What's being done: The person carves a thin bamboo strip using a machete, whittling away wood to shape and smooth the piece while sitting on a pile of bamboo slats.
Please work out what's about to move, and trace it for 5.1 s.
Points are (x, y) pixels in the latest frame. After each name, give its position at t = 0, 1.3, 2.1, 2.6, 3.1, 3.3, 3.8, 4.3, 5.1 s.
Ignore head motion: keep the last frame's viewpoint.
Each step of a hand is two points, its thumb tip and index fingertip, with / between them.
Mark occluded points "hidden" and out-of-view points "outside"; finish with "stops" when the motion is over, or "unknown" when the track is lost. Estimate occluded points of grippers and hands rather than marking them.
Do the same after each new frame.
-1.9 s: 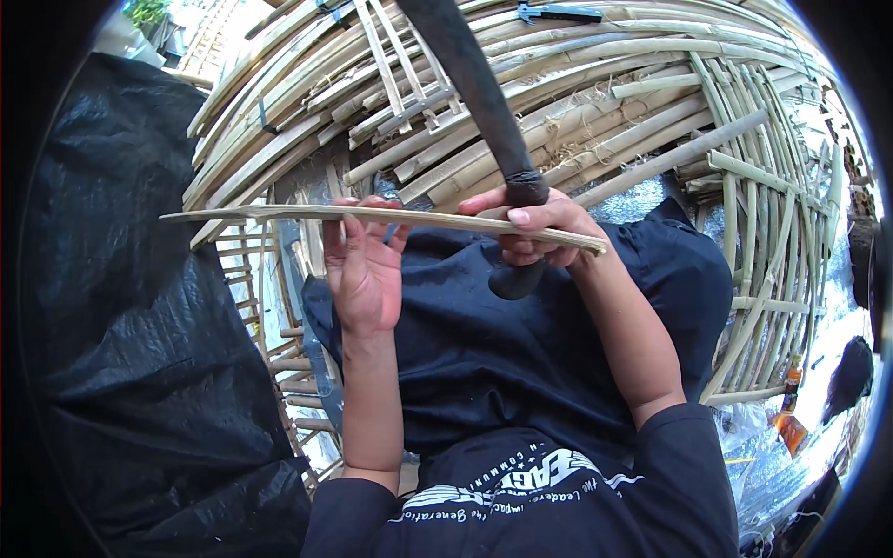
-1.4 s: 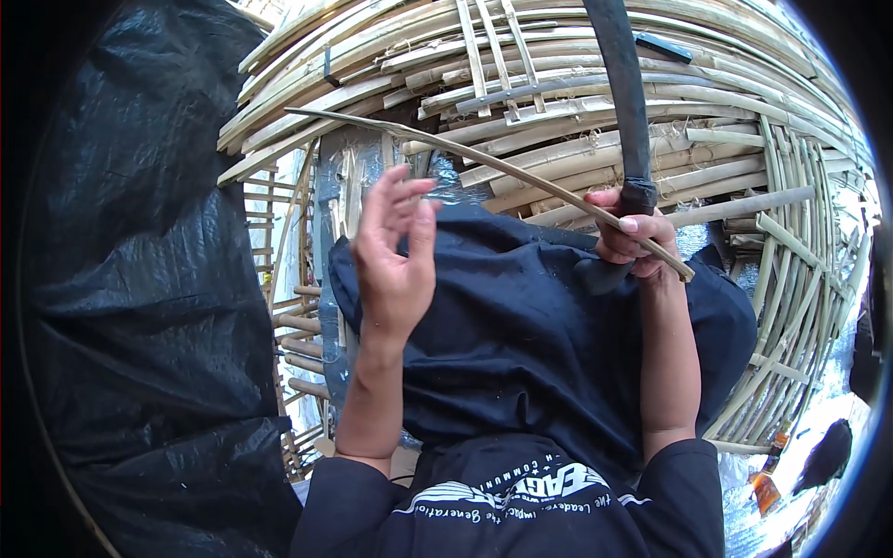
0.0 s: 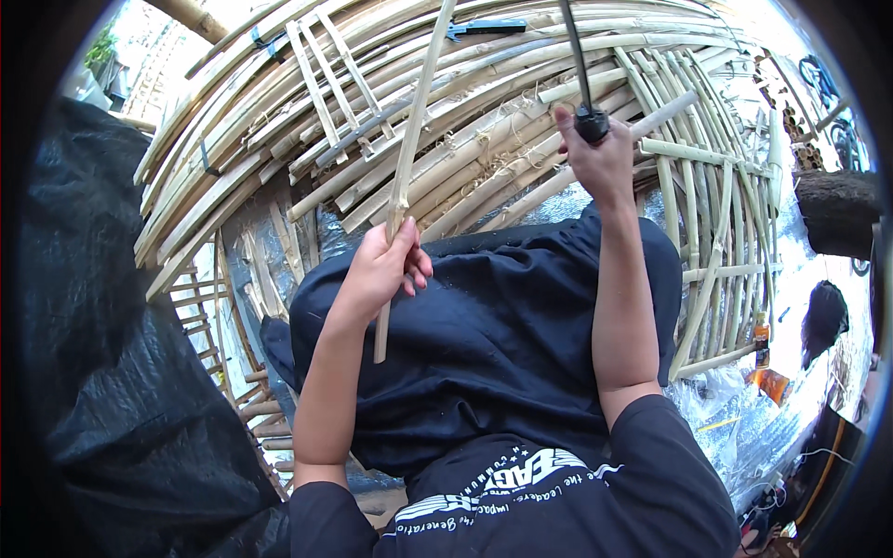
machete with black handle: (576, 49) (399, 186) (403, 186) (477, 78) (415, 149) (484, 75) (427, 121) (561, 43) (493, 57)
thin bamboo strip: (403, 174) (457, 190) (455, 184) (460, 198) (453, 197) (469, 205) (454, 183) (466, 201) (465, 192)
left hand: (410, 217)/(415, 243) (456, 211)/(455, 227) (449, 212)/(450, 227) (451, 234)/(452, 250) (444, 230)/(444, 242) (458, 243)/(456, 254) (439, 233)/(443, 243) (445, 254)/(447, 261) (448, 253)/(449, 266)
right hand: (553, 113)/(562, 131) (485, 194)/(490, 187) (485, 183)/(492, 178) (534, 127)/(540, 126) (500, 162)/(504, 161) (538, 123)/(543, 125) (524, 144)/(525, 137) (587, 93)/(595, 97) (558, 106)/(559, 102)

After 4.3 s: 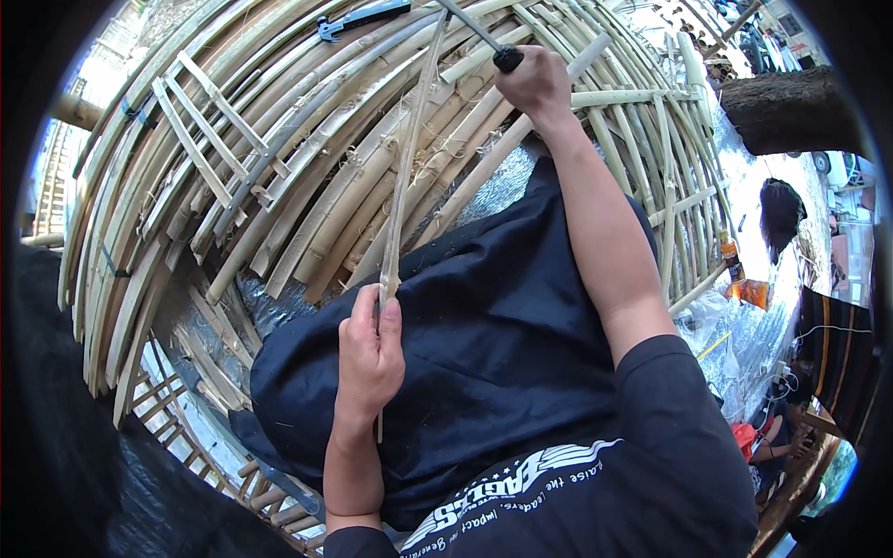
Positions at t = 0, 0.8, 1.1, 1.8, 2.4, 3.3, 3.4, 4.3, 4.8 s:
machete with black handle: (458, 13) (382, 47) (396, 48) (477, 7) (434, 24) (335, 116) (334, 116) (347, 82) (352, 92)
thin bamboo strip: (395, 226) (391, 215) (390, 217) (376, 210) (384, 214) (381, 221) (381, 220) (347, 215) (359, 221)
left hand: (392, 297)/(396, 302) (395, 294)/(400, 306) (391, 292)/(395, 301) (373, 279)/(400, 289) (395, 278)/(406, 283) (407, 289)/(404, 269) (407, 290)/(403, 270) (376, 280)/(376, 258) (375, 274)/(387, 256)
right hand: (499, 60)/(507, 63) (469, 83)/(468, 78) (481, 79)/(485, 72) (490, 63)/(512, 74) (453, 79)/(478, 86) (412, 157)/(430, 144) (415, 158)/(432, 146) (415, 173)/(439, 165) (408, 160)/(427, 156)

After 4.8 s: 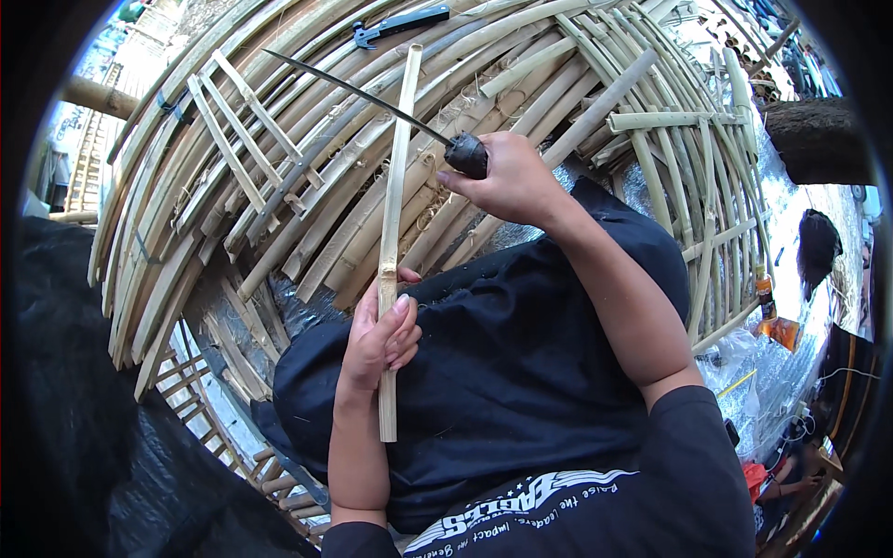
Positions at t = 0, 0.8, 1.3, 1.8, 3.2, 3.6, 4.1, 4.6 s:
machete with black handle: (386, 106) (376, 132) (326, 172) (331, 208) (411, 85) (331, 190) (350, 174) (349, 150)
thin bamboo strip: (389, 240) (415, 250) (382, 202) (402, 215) (397, 238) (390, 232) (398, 227) (403, 232)
left hand: (401, 295)/(416, 276) (414, 285)/(422, 288) (393, 216)/(396, 225) (408, 232)/(414, 236) (405, 261)/(410, 277) (397, 253)/(401, 255) (404, 255)/(412, 258) (410, 261)/(408, 269)
right hand: (442, 180)/(463, 174) (435, 189)/(460, 183) (430, 196)/(437, 183) (430, 215)/(437, 205) (482, 124)/(496, 121) (433, 171)/(449, 172) (458, 158)/(464, 148) (451, 145)/(465, 144)

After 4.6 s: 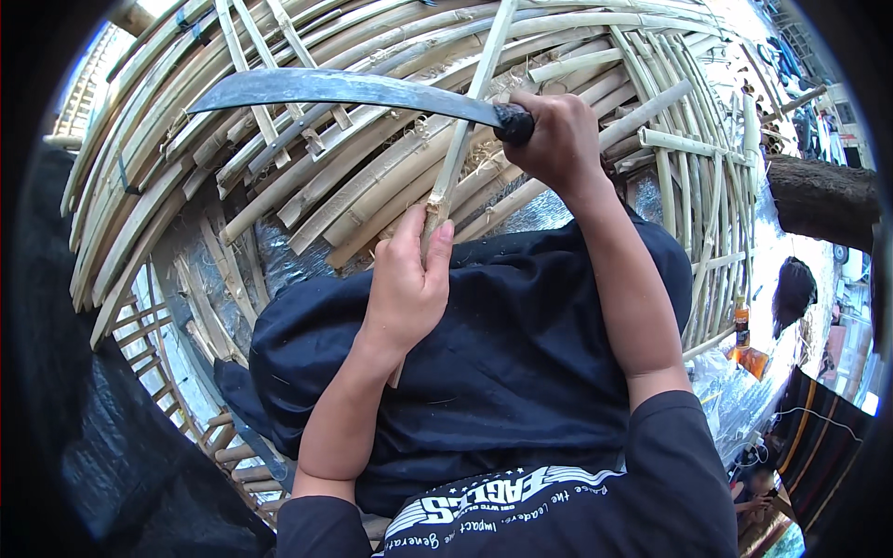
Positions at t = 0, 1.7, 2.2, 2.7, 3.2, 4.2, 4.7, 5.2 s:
machete with black handle: (393, 93) (467, 28) (488, 15) (615, 26) (568, 17) (342, 183) (367, 137) (370, 150)
thin bamboo strip: (442, 188) (471, 185) (474, 195) (469, 193) (497, 189) (414, 176) (423, 190) (431, 195)
left hand: (447, 219)/(438, 229) (457, 239)/(457, 245) (465, 258)/(457, 265) (456, 249)/(460, 255) (469, 275)/(457, 279) (402, 214)/(430, 232) (413, 225)/(439, 248) (424, 232)/(436, 247)
right hand: (503, 114)/(516, 117) (561, 85)/(565, 83) (583, 78)/(588, 76) (603, 59)/(609, 74) (596, 65)/(598, 68) (455, 192)/(455, 179) (471, 143)/(478, 139) (479, 153)/(484, 152)

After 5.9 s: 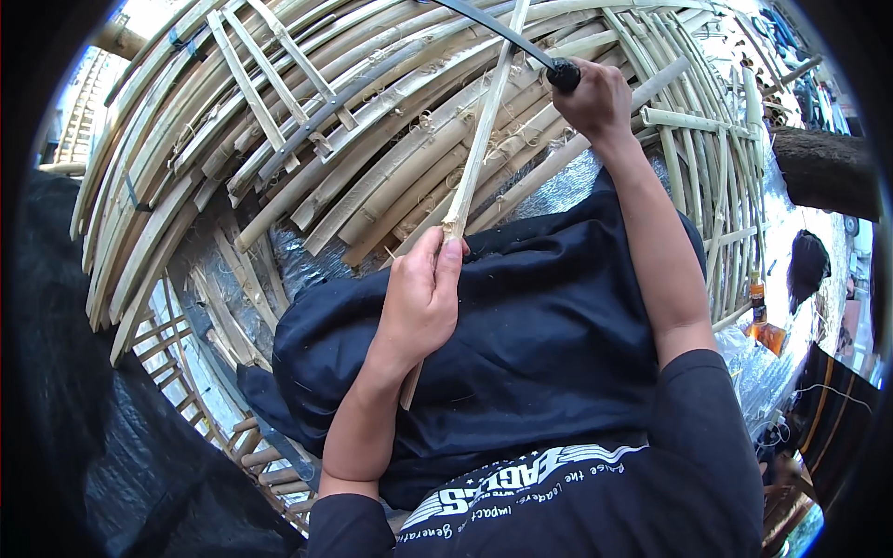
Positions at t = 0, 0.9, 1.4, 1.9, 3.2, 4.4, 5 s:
machete with black handle: (495, 27) (461, 9) (432, 54) (442, 44) outside (364, 207) (347, 202)
thin bamboo strip: (465, 193) (471, 186) (471, 190) (467, 192) (460, 262) (445, 359) (435, 327)
left hand: (452, 239)/(457, 258) (462, 249)/(463, 266) (466, 254)/(453, 269) (460, 254)/(450, 269) (436, 358)/(435, 359) (482, 428)/(467, 409) (468, 412)/(459, 392)
right hand: (547, 75)/(554, 73) (557, 65)/(554, 59) (537, 78)/(544, 78) (538, 69)/(541, 70) (566, 54)/(573, 58) (468, 170)/(468, 165) (463, 200)/(458, 184)

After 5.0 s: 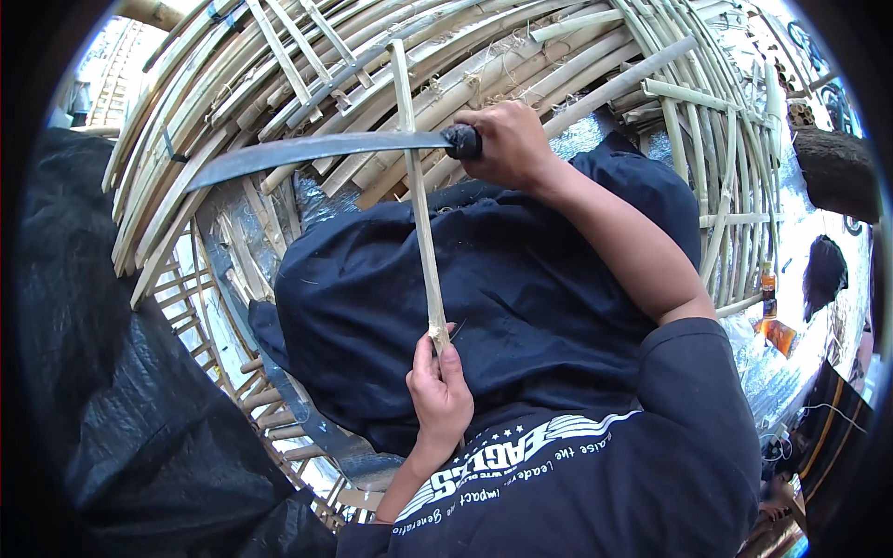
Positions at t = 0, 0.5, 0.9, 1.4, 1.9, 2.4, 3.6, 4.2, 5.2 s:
machete with black handle: (360, 142) (363, 165) (400, 70) (406, 34) (366, 143) (369, 146) (457, 21) (443, 18) (431, 55)
thin bamboo strip: (428, 258) (431, 267) (443, 270) (433, 259) (442, 266) (435, 264) (411, 224) (368, 252) (439, 115)
left hand: (451, 343)/(447, 325) (463, 351)/(453, 337) (464, 355)/(456, 337) (462, 353)/(456, 336) (473, 364)/(468, 354) (468, 366)/(467, 353) (420, 323)/(415, 298) (385, 303)/(397, 288) (440, 130)/(462, 143)
right hand: (463, 146)/(459, 132) (459, 148)/(462, 141) (497, 80)/(501, 80) (482, 79)/(497, 84) (467, 129)/(466, 122) (474, 124)/(472, 119) (499, 88)/(517, 88) (518, 75)/(522, 64) (520, 86)/(523, 77)

